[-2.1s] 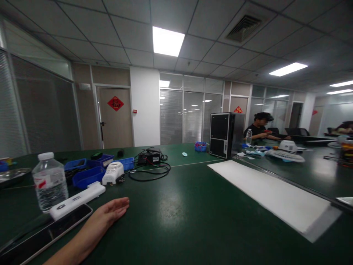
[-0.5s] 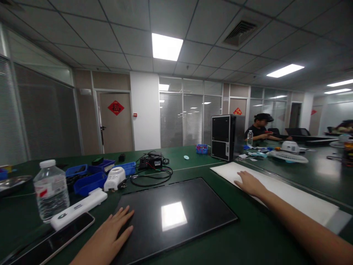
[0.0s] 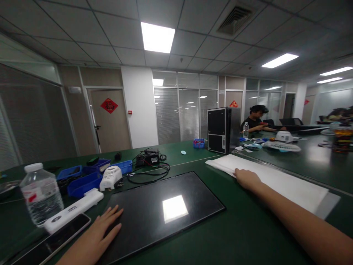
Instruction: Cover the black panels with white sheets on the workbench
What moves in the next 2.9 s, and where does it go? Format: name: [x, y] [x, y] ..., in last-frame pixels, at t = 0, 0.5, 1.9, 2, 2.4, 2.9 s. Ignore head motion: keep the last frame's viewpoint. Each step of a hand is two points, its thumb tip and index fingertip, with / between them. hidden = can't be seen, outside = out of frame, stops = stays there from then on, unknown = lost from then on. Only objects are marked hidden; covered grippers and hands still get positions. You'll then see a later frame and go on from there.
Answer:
translucent film sheet: [262, 179] [198, 189] [156, 213] stops
translucent film sheet: hidden [266, 182] [265, 180] [265, 180] [207, 182] [177, 203]
left hand: [118, 225]/[122, 211] [116, 216]/[120, 203] [115, 222]/[118, 213] [113, 222]/[118, 213] [115, 221]/[118, 213] [120, 220]/[123, 210]
right hand: [234, 174]/[237, 175] [201, 195]/[195, 186] [231, 175]/[235, 176] [230, 173]/[235, 175] [203, 184]/[202, 175] [190, 226]/[181, 207]

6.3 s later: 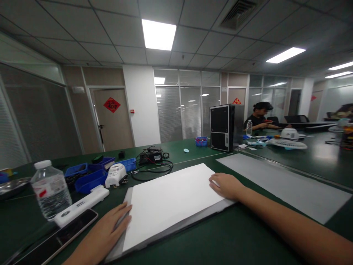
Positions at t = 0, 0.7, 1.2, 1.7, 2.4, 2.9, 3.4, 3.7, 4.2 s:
opaque white sheet: [174, 199] [167, 205] [170, 203] [170, 203] hidden hidden hidden hidden hidden
translucent film sheet: [279, 182] [279, 182] [279, 182] [269, 179] [185, 198] [172, 203] stops
right hand: [211, 184]/[210, 182] [205, 190]/[209, 189] [234, 171]/[237, 165] [234, 170]/[234, 170] [194, 208]/[187, 200] [205, 188]/[204, 187] [202, 191]/[201, 190] [202, 191]/[199, 187] [211, 182]/[215, 183]

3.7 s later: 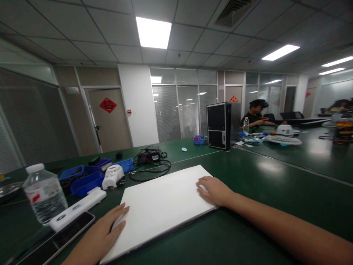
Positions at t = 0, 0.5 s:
right hand: [199, 189]/[197, 186] [208, 181]/[213, 182]

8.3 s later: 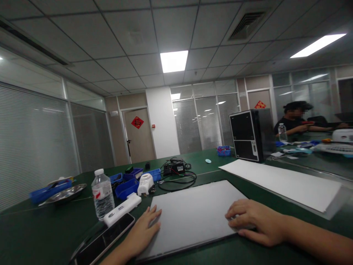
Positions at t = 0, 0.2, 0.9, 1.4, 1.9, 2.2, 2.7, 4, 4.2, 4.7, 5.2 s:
opaque white sheet: [279, 180] [279, 180] [273, 180] [205, 203] [198, 211] [196, 212] [199, 215] [199, 215] [199, 215] hidden hidden
translucent film sheet: hidden hidden hidden [282, 184] [282, 184] [282, 184] [280, 181] [264, 177] [216, 194] [199, 213] [195, 214]
left hand: [160, 224]/[161, 210] [160, 224]/[161, 211] [160, 224]/[161, 210] [159, 220]/[161, 207] [158, 223]/[157, 206] [153, 228]/[160, 210] [159, 225]/[161, 211] [159, 224]/[162, 211] [160, 224]/[160, 210] [152, 209]/[155, 201] [153, 206]/[156, 204]
right hand: [245, 237]/[230, 232] [243, 208]/[231, 203] [264, 186]/[259, 185] [241, 221]/[231, 219] [241, 229]/[228, 226] [242, 220]/[228, 214] [268, 188]/[273, 190] [254, 182]/[251, 179] [245, 202]/[235, 194] [245, 227]/[228, 214] [244, 228]/[226, 215]

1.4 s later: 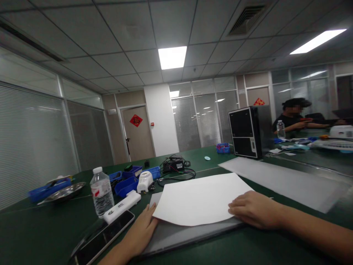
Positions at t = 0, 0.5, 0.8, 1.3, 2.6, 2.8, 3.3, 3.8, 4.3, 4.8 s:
opaque white sheet: [204, 199] [197, 207] [195, 208] [198, 211] [198, 211] [198, 211] hidden hidden hidden hidden
translucent film sheet: [280, 179] [280, 179] [280, 179] [278, 177] [262, 173] [215, 190] [198, 209] [194, 210] [198, 209] [198, 209]
left hand: [159, 216]/[161, 204] [157, 220]/[156, 203] [153, 225]/[159, 207] [158, 221]/[161, 208] [158, 221]/[161, 208] [159, 220]/[160, 206] [151, 206]/[154, 197] [152, 203]/[155, 201] [160, 218]/[158, 206] [160, 219]/[159, 205]
right hand: [239, 216]/[230, 214] [240, 224]/[227, 221] [240, 215]/[226, 209] [266, 183]/[271, 186] [253, 178]/[250, 175] [243, 198]/[234, 190] [244, 222]/[227, 209] [242, 223]/[224, 210] [254, 187]/[248, 178] [265, 183]/[267, 182]

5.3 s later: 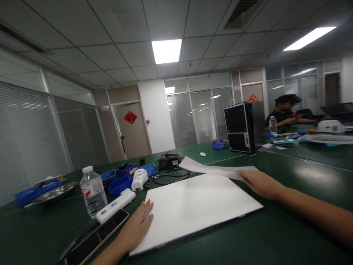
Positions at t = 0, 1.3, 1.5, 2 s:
translucent film sheet: [229, 172] [191, 206] stops
right hand: [242, 180]/[236, 175] [239, 222]/[219, 201] [238, 223]/[218, 201] [236, 219]/[219, 201]

